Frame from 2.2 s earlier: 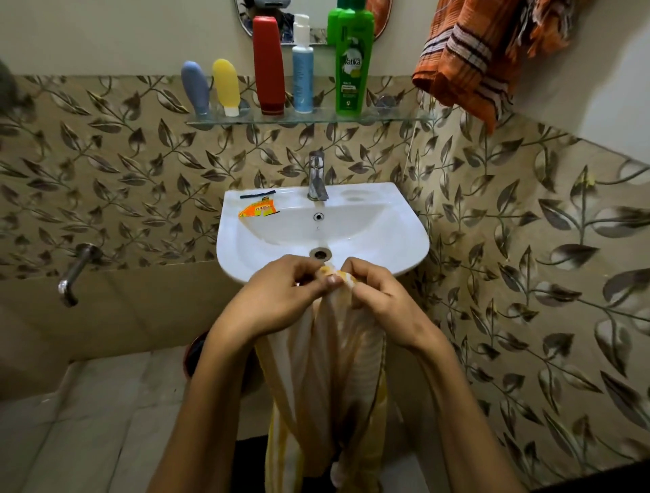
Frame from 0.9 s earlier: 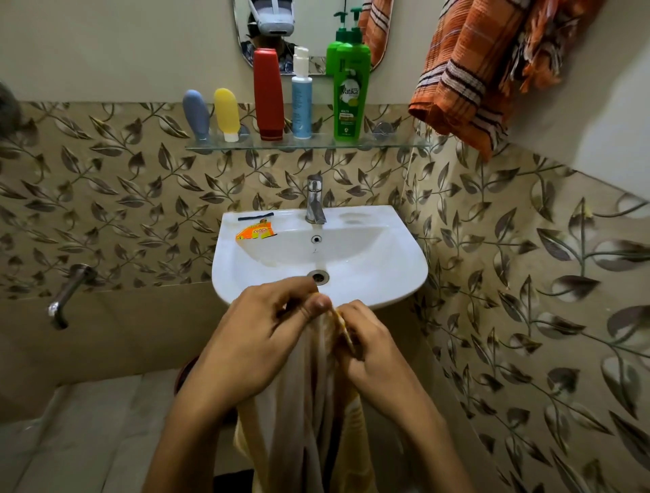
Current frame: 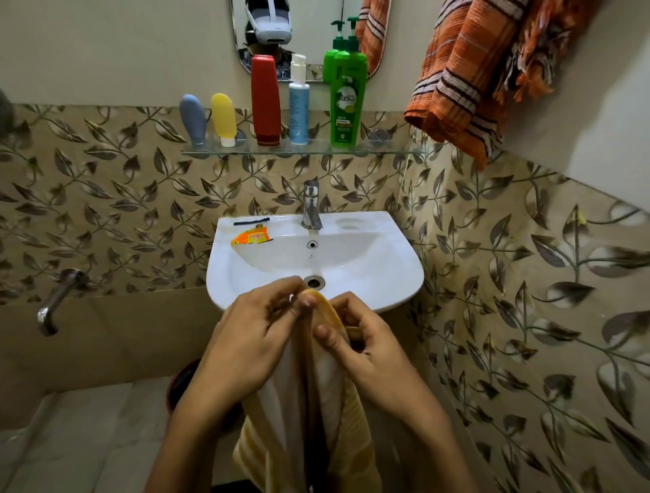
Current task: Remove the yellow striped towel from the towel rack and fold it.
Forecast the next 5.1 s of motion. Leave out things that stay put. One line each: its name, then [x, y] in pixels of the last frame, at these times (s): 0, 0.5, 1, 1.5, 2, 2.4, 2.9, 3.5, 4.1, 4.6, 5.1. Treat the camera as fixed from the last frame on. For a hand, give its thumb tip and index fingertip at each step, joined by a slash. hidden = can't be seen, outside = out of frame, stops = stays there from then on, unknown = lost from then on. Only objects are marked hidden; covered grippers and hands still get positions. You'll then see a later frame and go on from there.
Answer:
yellow and white striped towel: [308, 407] [304, 386] [301, 417] [307, 410] [308, 444] [311, 405] [309, 402] [293, 365] [292, 393] [291, 372] [276, 399]
left hand: [315, 293]/[313, 312] [262, 244]/[270, 274] [328, 333]/[338, 320] [295, 276]/[313, 278] [336, 349]/[349, 314] [315, 286]/[307, 301] [328, 325]/[327, 293] [279, 247]/[279, 255] [308, 293]/[301, 302] [262, 250]/[262, 264] [309, 312]/[322, 290]
right hand: [310, 321]/[312, 325] [352, 337]/[347, 326] [317, 320]/[323, 337] [332, 327]/[339, 324] [317, 318]/[318, 344] [343, 337]/[324, 315] [319, 302]/[319, 318] [327, 299]/[336, 315] [299, 289]/[299, 302] [346, 316]/[347, 314] [301, 298]/[293, 316]

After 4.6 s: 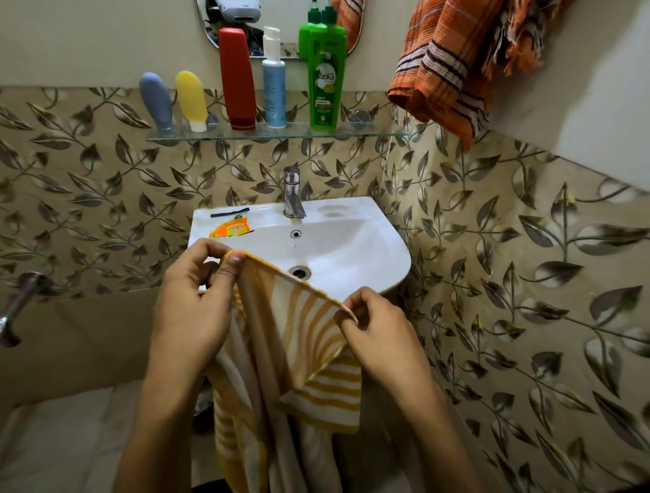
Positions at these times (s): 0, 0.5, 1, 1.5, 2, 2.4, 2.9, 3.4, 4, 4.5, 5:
yellow and white striped towel: [284, 376] [270, 408] [274, 400] [290, 378] [274, 416] [291, 421] [308, 416] [281, 400] [280, 422] [270, 415] [250, 409]
left hand: [245, 246]/[245, 262] [300, 311]/[313, 286] [272, 279]/[261, 296] [234, 267]/[236, 281] [250, 330]/[259, 280] [284, 329]/[265, 287] [292, 327]/[271, 274] [280, 302]/[256, 262] [273, 311]/[307, 258] [242, 244]/[250, 190] [242, 255]/[249, 224]
right hand: [339, 311]/[340, 309] [291, 296]/[283, 316] [314, 328]/[298, 298] [335, 306]/[335, 316] [287, 336]/[265, 312] [282, 317]/[290, 303] [300, 323]/[285, 307] [284, 323]/[279, 288] [268, 348]/[261, 334] [267, 364]/[262, 339] [247, 342]/[245, 343]

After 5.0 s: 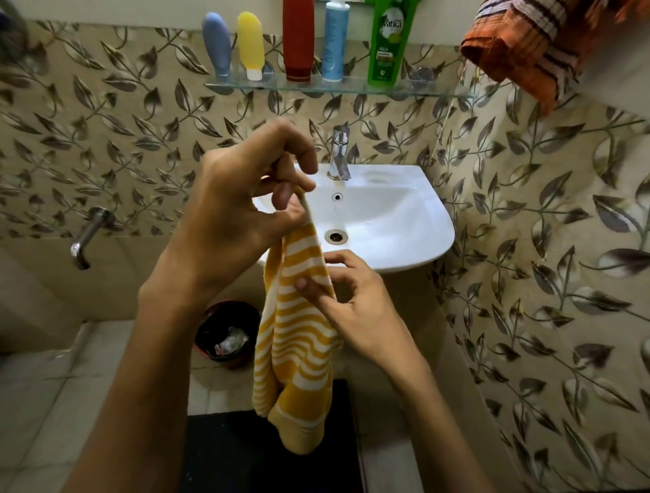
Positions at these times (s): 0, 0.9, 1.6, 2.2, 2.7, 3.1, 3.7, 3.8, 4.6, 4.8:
yellow and white striped towel: [297, 335] [297, 358] [311, 360] [308, 377] [281, 363] [309, 386] [306, 364] [307, 370] [333, 391] [333, 394]
left hand: [302, 192]/[317, 157] [285, 198]/[291, 164] [253, 301]/[302, 322] [251, 308]/[301, 274] [230, 325]/[286, 299] [254, 351]/[296, 341] [239, 317]/[286, 273] [251, 331]/[301, 304] [284, 360]/[343, 337] [290, 362]/[340, 337]
right hand: [295, 280]/[291, 281] [286, 299]/[282, 283] [321, 293]/[324, 285] [304, 339]/[306, 339] [299, 300]/[316, 323] [284, 317]/[293, 322] [331, 310]/[362, 327] [318, 320]/[347, 335] [316, 328]/[342, 337] [316, 341]/[356, 350]

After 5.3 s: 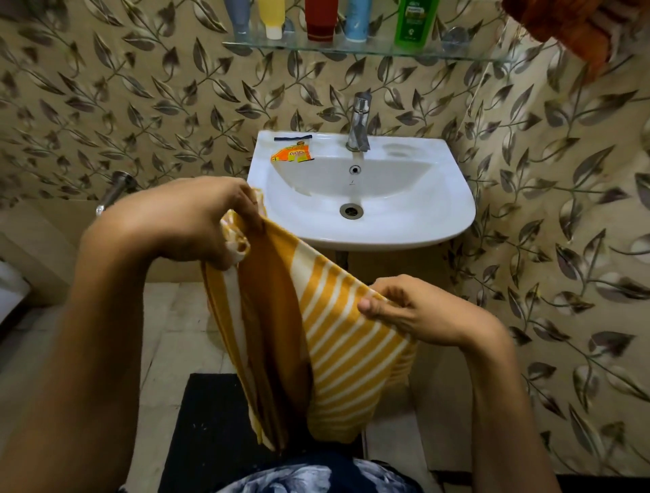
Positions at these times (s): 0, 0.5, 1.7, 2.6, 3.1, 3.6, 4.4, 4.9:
yellow and white striped towel: [305, 330] [318, 357] [310, 350] [318, 354] [286, 332] [305, 309] [315, 369] [299, 337]
left hand: [237, 261]/[273, 230] [264, 331]/[314, 325] [238, 295]/[275, 275] [257, 316]/[299, 301] [247, 304]/[284, 282] [264, 288]/[284, 248] [322, 288]/[307, 218] [337, 268]/[337, 249]
right hand: [354, 304]/[358, 326] [328, 283]/[331, 304] [354, 315]/[345, 323] [353, 327]/[376, 329] [359, 281]/[351, 259] [376, 260]/[372, 267] [307, 310]/[311, 271] [346, 258]/[327, 248]

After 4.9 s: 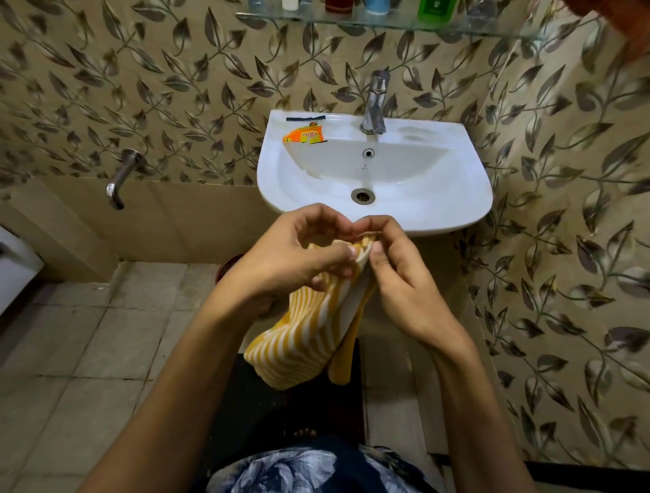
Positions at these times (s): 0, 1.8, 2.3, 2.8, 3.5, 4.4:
yellow and white striped towel: [315, 320] [350, 278] [366, 310] [345, 293] [297, 324] [350, 270]
left hand: [356, 252]/[356, 232] [225, 233]/[223, 233] unknown
right hand: [365, 242]/[346, 231] [526, 225]/[495, 198] [496, 208]/[464, 187] [445, 226]/[409, 207] [309, 295]/[323, 259] [431, 181]/[432, 162]

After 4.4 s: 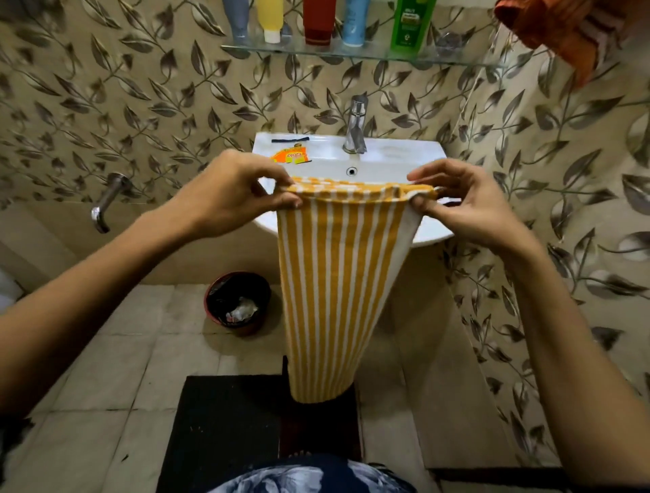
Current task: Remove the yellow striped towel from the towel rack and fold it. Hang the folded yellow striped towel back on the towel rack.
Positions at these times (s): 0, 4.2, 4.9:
yellow and white striped towel: [335, 285] outside outside

